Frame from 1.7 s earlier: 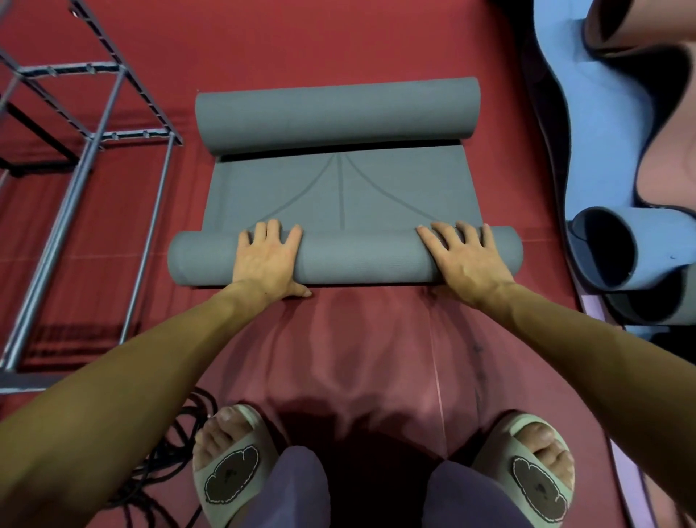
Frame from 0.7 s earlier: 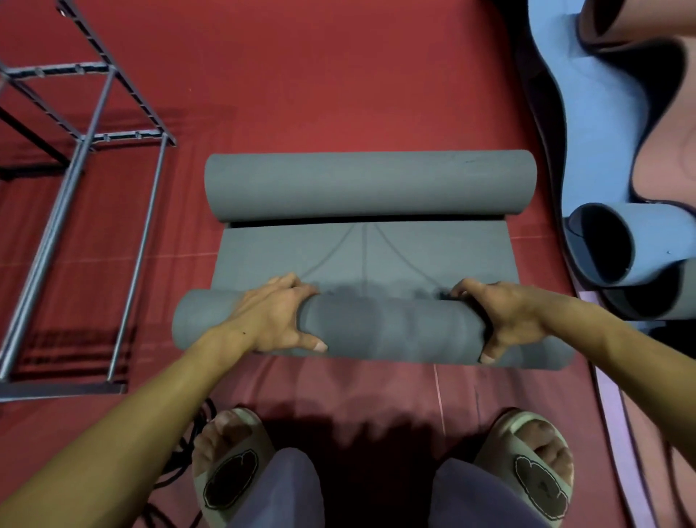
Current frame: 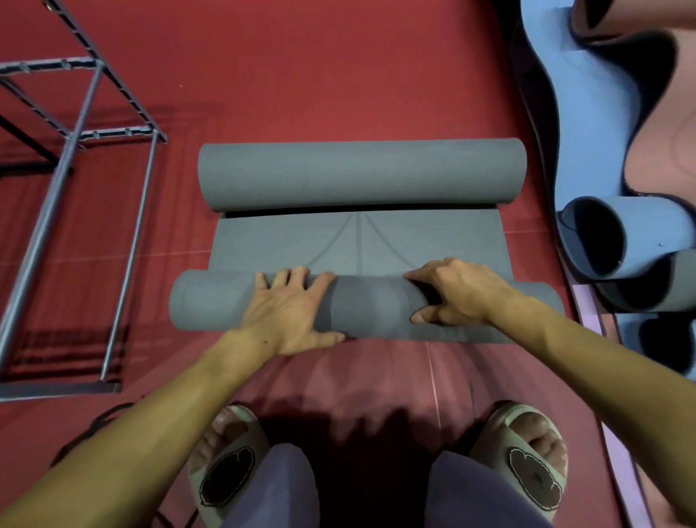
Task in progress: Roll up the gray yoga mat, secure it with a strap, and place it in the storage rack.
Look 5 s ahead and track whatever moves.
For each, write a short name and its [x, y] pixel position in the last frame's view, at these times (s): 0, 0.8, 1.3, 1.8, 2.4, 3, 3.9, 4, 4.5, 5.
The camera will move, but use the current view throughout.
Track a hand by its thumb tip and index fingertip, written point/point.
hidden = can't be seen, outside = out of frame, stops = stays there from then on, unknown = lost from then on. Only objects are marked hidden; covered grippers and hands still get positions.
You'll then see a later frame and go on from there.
gray yoga mat: [363, 248] [364, 240] [364, 235] [365, 231] [365, 224] [363, 263] [357, 268] [354, 266] [356, 262] [355, 255]
left hand: [346, 335]/[332, 275] [348, 293]/[326, 257] [347, 296]/[329, 250] [339, 309]/[326, 246] [343, 291]/[321, 233] [325, 331]/[324, 269] [342, 329]/[339, 269] [342, 324]/[336, 271] [339, 293]/[328, 260] [335, 314]/[326, 248]
right hand: [406, 317]/[401, 268] [408, 321]/[417, 263] [410, 294]/[413, 248] [409, 279]/[415, 244] [422, 297]/[428, 226] [438, 339]/[420, 279] [428, 349]/[419, 286] [422, 336]/[413, 281] [421, 341]/[422, 263] [420, 312]/[423, 252]

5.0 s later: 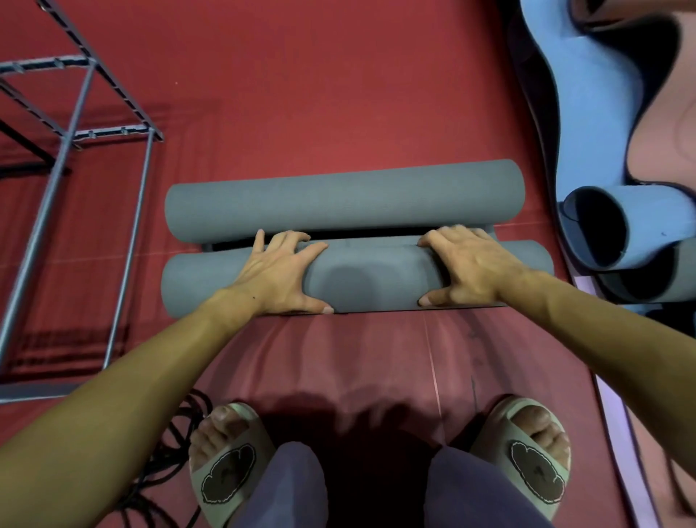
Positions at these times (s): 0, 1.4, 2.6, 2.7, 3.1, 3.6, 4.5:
gray yoga mat: [353, 250] [349, 262] [347, 243] [347, 242] [349, 237] [355, 276] [354, 251]
left hand: [333, 310]/[324, 243] [320, 316]/[327, 256] [325, 244]/[319, 225] [324, 241]/[318, 224] [313, 289]/[310, 218] [317, 318]/[325, 253] [315, 237]/[314, 222]
right hand: [419, 306]/[422, 246] [436, 317]/[419, 261] [405, 280]/[417, 216] [411, 290]/[415, 211] [429, 285]/[414, 209] [441, 321]/[417, 255] [443, 240]/[437, 223]

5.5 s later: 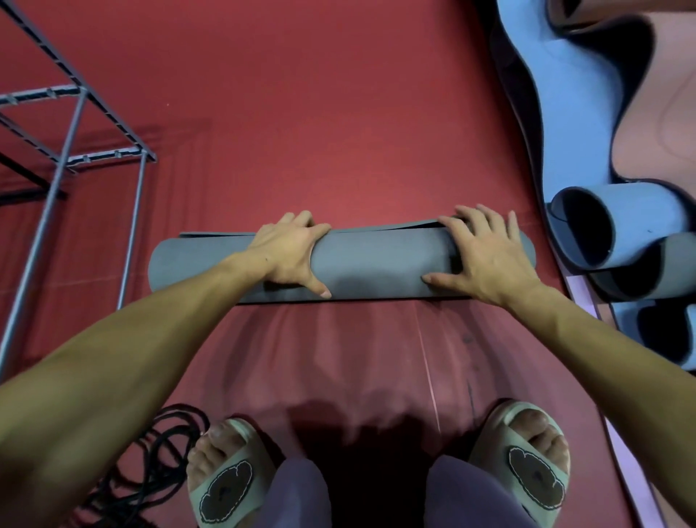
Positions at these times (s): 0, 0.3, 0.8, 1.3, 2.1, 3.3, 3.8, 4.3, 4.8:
gray yoga mat: [346, 263] [352, 279] [378, 187] [281, 4] outside hidden hidden hidden hidden
left hand: [335, 301]/[329, 235] [343, 317]/[335, 248] [351, 254]/[320, 189] [330, 257]/[207, 114] unknown
right hand: [422, 279]/[444, 219] [412, 297]/[433, 233] [503, 72]/[613, 26] unknown

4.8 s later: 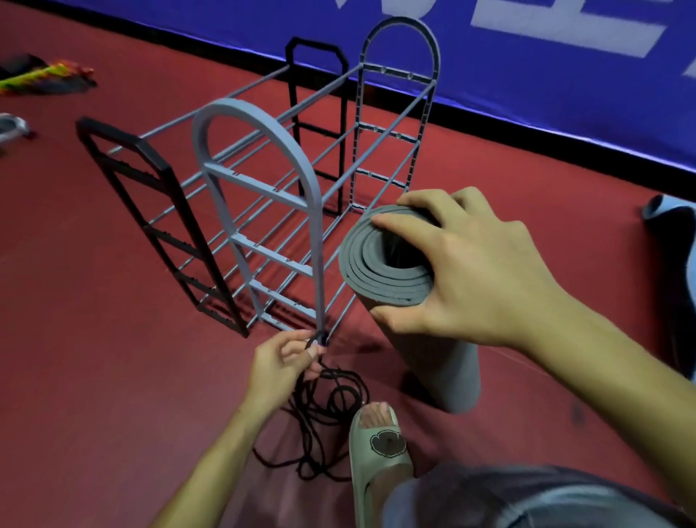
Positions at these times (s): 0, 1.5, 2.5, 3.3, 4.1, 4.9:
gray yoga mat: [419, 321] [631, 348] [610, 335] [551, 318] [619, 204] hidden
black elastic strap: [315, 346] outside outside [523, 359] [620, 259] hidden
left hand: [313, 352]/[309, 341] outside outside/[651, 237] [517, 342]/[483, 337] [627, 230]/[592, 134] outside
right hand: [373, 316]/[379, 219] outside outside [569, 368]/[589, 361] [678, 162]/outside unknown

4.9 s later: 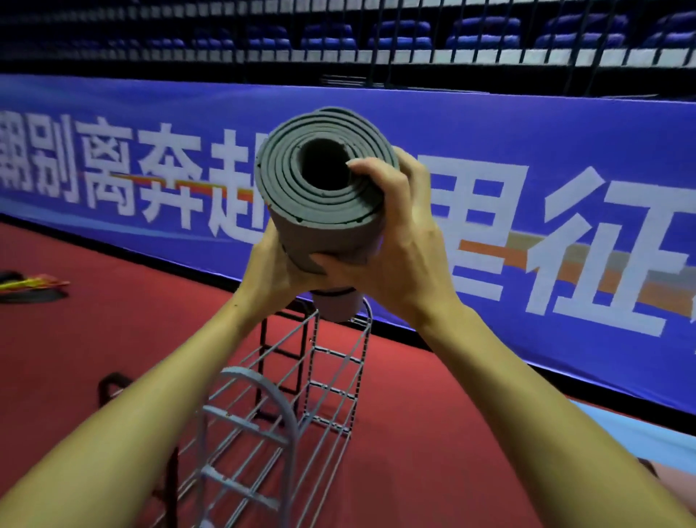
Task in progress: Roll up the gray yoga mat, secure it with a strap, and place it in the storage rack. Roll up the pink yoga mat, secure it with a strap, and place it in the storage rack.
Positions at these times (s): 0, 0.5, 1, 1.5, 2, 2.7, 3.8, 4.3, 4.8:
gray yoga mat: [328, 229] [262, 257] [250, 290] [253, 304] [251, 365] [305, 455] stops
black elastic strap: [334, 292] [251, 302] [245, 322] [246, 334] [244, 371] [253, 374] hidden hidden hidden
pink yoga mat: [674, 484] [674, 484] [674, 484] [674, 484] [674, 484] [674, 484] [674, 484] outside outside
left hand: [343, 270]/[307, 211] [273, 292]/[243, 227] [261, 309]/[238, 266] [262, 313]/[238, 283] [249, 343]/[237, 310] [295, 324]/[292, 308] outside outside outside
right hand: [319, 251]/[361, 164] [257, 264]/[287, 204] [245, 277]/[260, 233] [248, 284]/[257, 245] [249, 341]/[258, 306] [302, 338]/[310, 312] outside outside outside

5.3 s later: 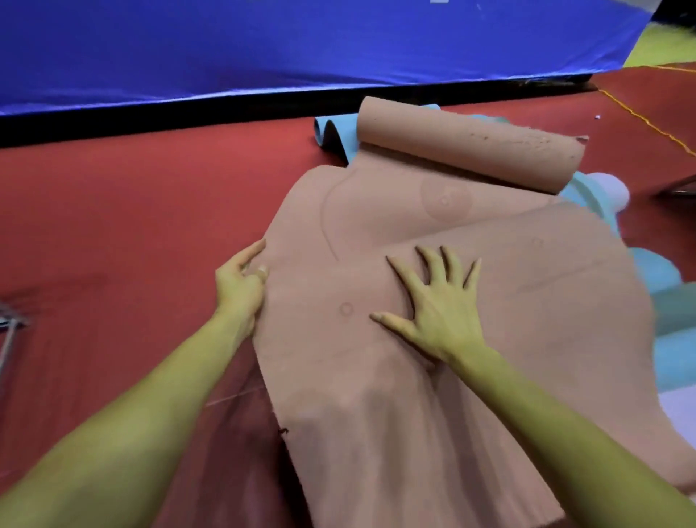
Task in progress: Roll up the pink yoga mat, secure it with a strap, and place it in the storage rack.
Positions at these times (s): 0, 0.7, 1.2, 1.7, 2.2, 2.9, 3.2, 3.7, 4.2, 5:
pink yoga mat: [446, 327] [219, 382] [223, 390] [245, 344] [244, 335] [235, 300] [241, 311] [232, 361] [228, 313] [225, 322]
left hand: [265, 271]/[263, 243] [44, 408]/[37, 403] [123, 384]/[106, 347] [186, 302]/[147, 278] [162, 272]/[110, 277] [165, 272]/[119, 269] [209, 295]/[196, 272] [182, 353]/[173, 328] [156, 215]/[119, 189] [162, 269]/[133, 223]
right hand: [375, 311]/[395, 259] [225, 392]/[241, 330] [220, 387]/[247, 379] [282, 302]/[296, 245] [305, 301]/[307, 271] [299, 242]/[310, 201] [282, 266]/[290, 228] [323, 383]/[321, 338] [213, 224]/[227, 200] [247, 310]/[260, 288]

